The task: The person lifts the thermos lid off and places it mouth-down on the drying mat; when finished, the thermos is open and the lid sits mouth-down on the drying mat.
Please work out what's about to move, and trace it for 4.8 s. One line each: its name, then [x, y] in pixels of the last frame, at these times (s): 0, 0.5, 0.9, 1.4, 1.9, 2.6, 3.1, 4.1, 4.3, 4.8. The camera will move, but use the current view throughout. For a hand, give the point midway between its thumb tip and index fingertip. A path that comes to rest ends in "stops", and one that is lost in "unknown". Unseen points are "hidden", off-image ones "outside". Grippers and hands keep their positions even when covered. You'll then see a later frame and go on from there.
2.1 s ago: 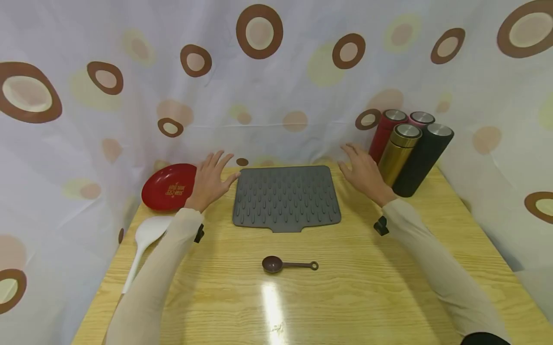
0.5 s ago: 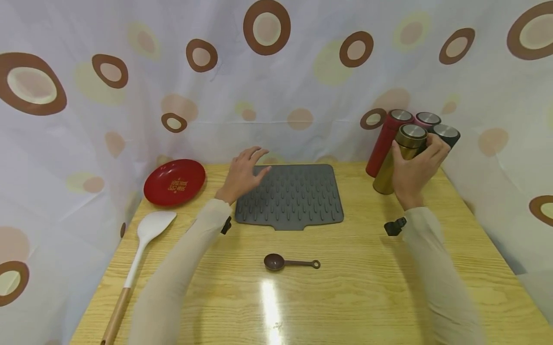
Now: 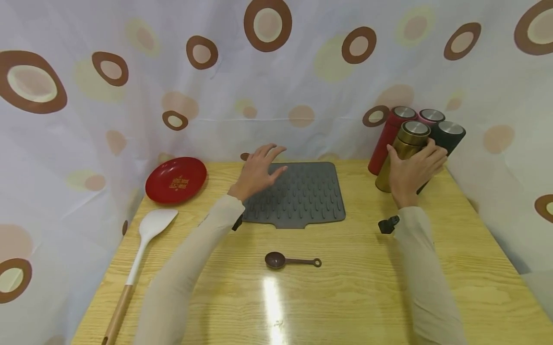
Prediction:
gold thermos body: [398, 164] [392, 163] [381, 164] [357, 169] [345, 173] [345, 174] [342, 175] [341, 177] [341, 175] [377, 160]
gold thermos lid: [414, 133] [398, 134] [372, 138] [329, 154] [316, 165] [309, 170] [307, 176] [300, 174] [298, 171] [255, 156]
left hand: [292, 159] [300, 162] [311, 162] [320, 161] [322, 172] [316, 178] [314, 177] [312, 171] [312, 168] [269, 156]
right hand: [409, 141] [397, 144] [376, 150] [345, 163] [335, 170] [330, 175] [327, 176] [328, 178] [328, 176] [370, 154]

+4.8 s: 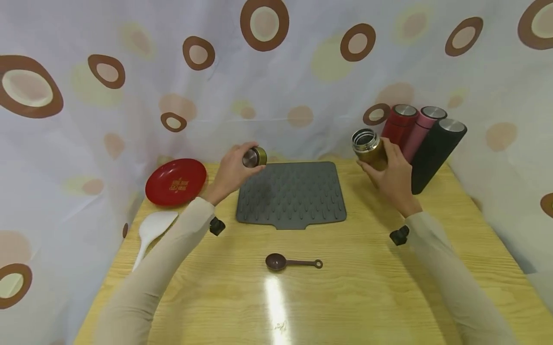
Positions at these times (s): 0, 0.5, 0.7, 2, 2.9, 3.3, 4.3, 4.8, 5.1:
gold thermos body: [378, 159] [383, 156] [386, 156] [392, 157] [384, 153] stops
gold thermos lid: [254, 157] [258, 168] [263, 175] [263, 175] [263, 176] [262, 175] [258, 175] stops
black thermos body: [430, 159] [430, 159] [430, 159] [430, 159] [430, 159] [428, 160] [427, 156] [367, 171] [346, 181]
black thermos lid: [450, 130] [450, 130] [450, 130] [450, 130] [450, 130] [450, 130] [430, 110] [340, 154] [318, 170]
left hand: [268, 156] [268, 169] [272, 177] [274, 174] [274, 175] [274, 176] [276, 166] [289, 169] [299, 176]
right hand: [370, 153] [390, 145] [395, 146] [398, 148] [440, 150] [433, 151] [423, 144] [367, 172] [347, 182]

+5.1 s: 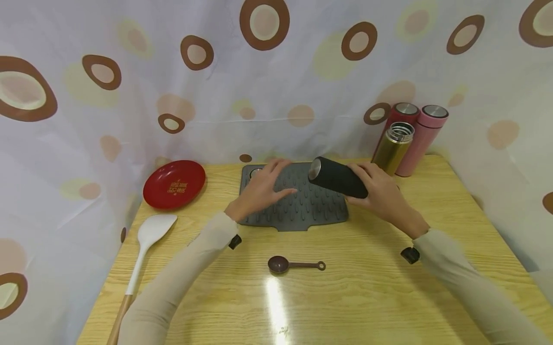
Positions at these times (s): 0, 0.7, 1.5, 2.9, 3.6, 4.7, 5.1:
black thermos body: [349, 182] [341, 189] [344, 185] [349, 180] [384, 175] [418, 169] [416, 164]
black thermos lid: [320, 171] [299, 187] [302, 185] [293, 175] [285, 171] [286, 178] [286, 178]
left hand: [300, 177] [311, 191] [308, 196] [305, 169] [297, 171] [298, 176] [298, 178]
right hand: [349, 182] [332, 190] [332, 187] [343, 180] [385, 165] [420, 157] [415, 156]

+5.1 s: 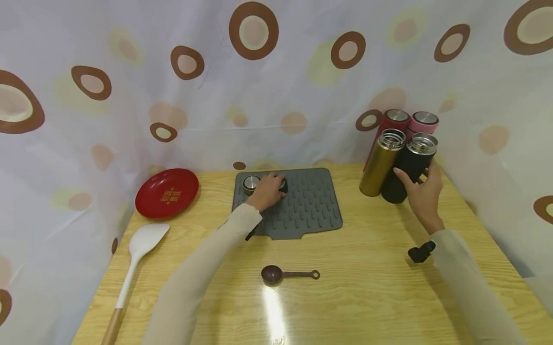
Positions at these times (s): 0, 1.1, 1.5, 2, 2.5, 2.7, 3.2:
pink thermos body: [416, 133] [416, 133] [416, 133] [416, 133] [421, 144] [423, 148] [464, 126]
pink thermos lid: [424, 122] [424, 122] [424, 122] [424, 122] [429, 118] [430, 117] [473, 77]
right hand: [407, 162] [425, 153] [440, 141] [421, 151] unknown

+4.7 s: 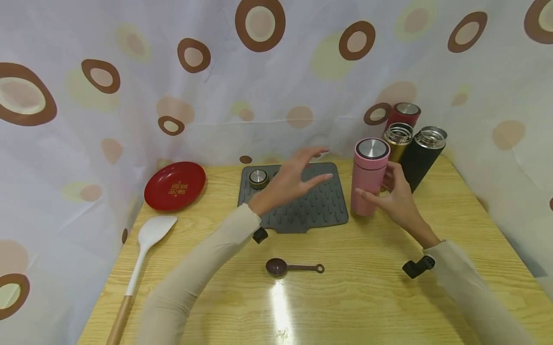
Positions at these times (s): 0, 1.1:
pink thermos lid: [372, 153] [382, 162]
left hand: [335, 164] [391, 163]

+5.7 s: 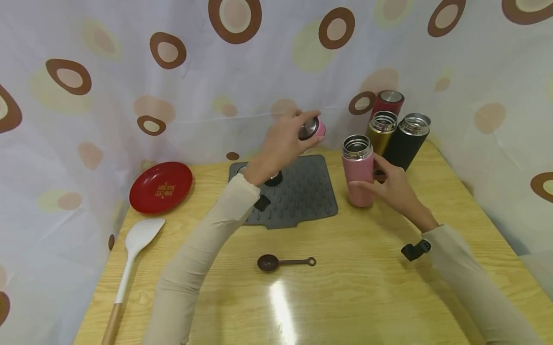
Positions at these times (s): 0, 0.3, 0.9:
pink thermos lid: [312, 129] [302, 151] [301, 174]
left hand: [328, 131] [316, 149] [312, 170]

